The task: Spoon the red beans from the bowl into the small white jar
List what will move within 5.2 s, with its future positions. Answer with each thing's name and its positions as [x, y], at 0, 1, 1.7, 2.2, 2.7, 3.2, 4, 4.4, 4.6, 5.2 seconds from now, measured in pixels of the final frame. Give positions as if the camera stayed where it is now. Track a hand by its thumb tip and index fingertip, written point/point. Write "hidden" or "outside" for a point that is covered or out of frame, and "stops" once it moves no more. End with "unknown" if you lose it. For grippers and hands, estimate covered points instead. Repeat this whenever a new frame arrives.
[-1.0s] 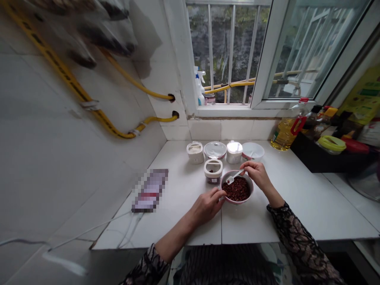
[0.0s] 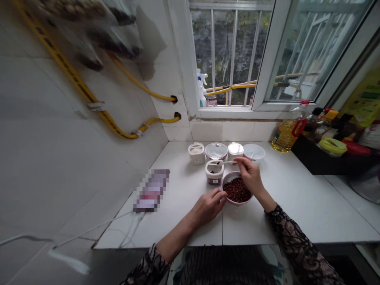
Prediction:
small white plastic spoon: [226, 162] [236, 177] [235, 181] [237, 179] [237, 179] [227, 164] [233, 178] [236, 177] [236, 177] [235, 174]
right hand: [238, 163]/[232, 161] [245, 170]/[240, 172] [244, 174]/[238, 175] [246, 172]/[241, 173] [246, 171]/[241, 173] [238, 163]/[233, 162] [242, 173]/[235, 175] [246, 170]/[241, 171] [246, 170]/[241, 171] [245, 168]/[241, 168]

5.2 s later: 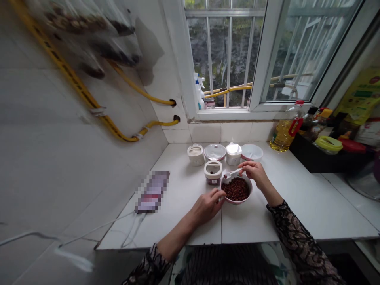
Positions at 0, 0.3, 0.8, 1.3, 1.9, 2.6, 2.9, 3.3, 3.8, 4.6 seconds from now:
small white plastic spoon: [233, 173] [224, 165] [235, 173] [234, 177] [234, 178] [226, 164] [219, 170] [234, 175] stops
right hand: [243, 168]/[239, 168] [236, 164]/[231, 163] [242, 168]/[237, 169] [243, 170]/[237, 172] [244, 170]/[238, 172] [237, 162]/[232, 162] [231, 168]/[224, 167] [243, 167]/[238, 169] [242, 170]/[237, 171] [243, 168]/[239, 168]

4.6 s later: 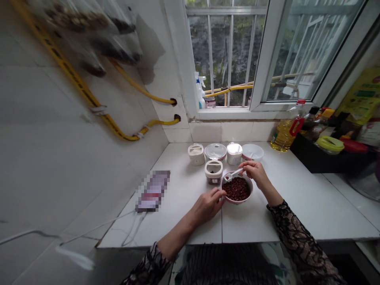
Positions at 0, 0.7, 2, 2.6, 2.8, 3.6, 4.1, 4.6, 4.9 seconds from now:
small white plastic spoon: [233, 174] [228, 166] [236, 178] [234, 175] [229, 168] [233, 175] [234, 177] stops

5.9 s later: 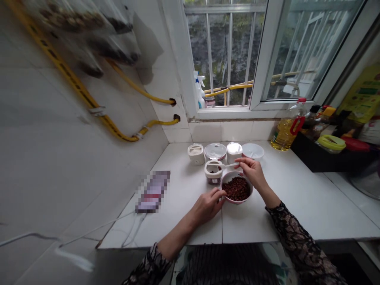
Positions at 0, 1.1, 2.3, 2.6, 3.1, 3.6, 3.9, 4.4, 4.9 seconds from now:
small white plastic spoon: [229, 165] [234, 177] [235, 178] [236, 177] [229, 164] [232, 167] [231, 179] [235, 178] [236, 179]
right hand: [239, 162]/[234, 162] [243, 170]/[237, 172] [244, 171]/[239, 172] [245, 171]/[240, 172] [239, 162]/[235, 161] [243, 164]/[237, 165] [239, 173]/[233, 174] [244, 170]/[238, 172] [244, 171]/[237, 173]

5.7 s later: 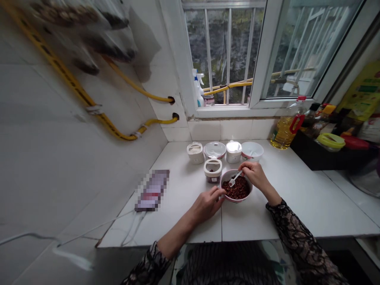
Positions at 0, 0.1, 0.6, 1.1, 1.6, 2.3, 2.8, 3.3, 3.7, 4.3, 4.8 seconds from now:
small white plastic spoon: [236, 177] [235, 178] [233, 170] [228, 165] [233, 177] [234, 178] [235, 177] [235, 177] [234, 175] [220, 167] [232, 177]
right hand: [244, 170]/[238, 172] [244, 170]/[238, 172] [242, 164]/[237, 165] [241, 164]/[234, 163] [241, 171]/[234, 173] [243, 169]/[237, 171] [244, 169]/[238, 171] [243, 169]/[238, 171] [244, 167]/[239, 168] [234, 166]/[227, 165] [239, 171]/[233, 172]

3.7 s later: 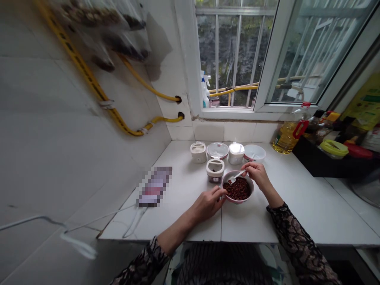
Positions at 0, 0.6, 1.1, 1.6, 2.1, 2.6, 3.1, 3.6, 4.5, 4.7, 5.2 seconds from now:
small white plastic spoon: [236, 176] [223, 168] [233, 178] [235, 177] [235, 172] [223, 167] [234, 177] [236, 176] [234, 173] [231, 167] [229, 165]
right hand: [246, 169]/[241, 170] [237, 167]/[229, 166] [241, 172]/[235, 173] [244, 170]/[240, 171] [244, 167]/[240, 167] [237, 167]/[230, 167] [241, 173]/[234, 175] [245, 169]/[240, 171] [241, 168]/[242, 168] [239, 164]/[239, 164] [241, 165]/[236, 165]

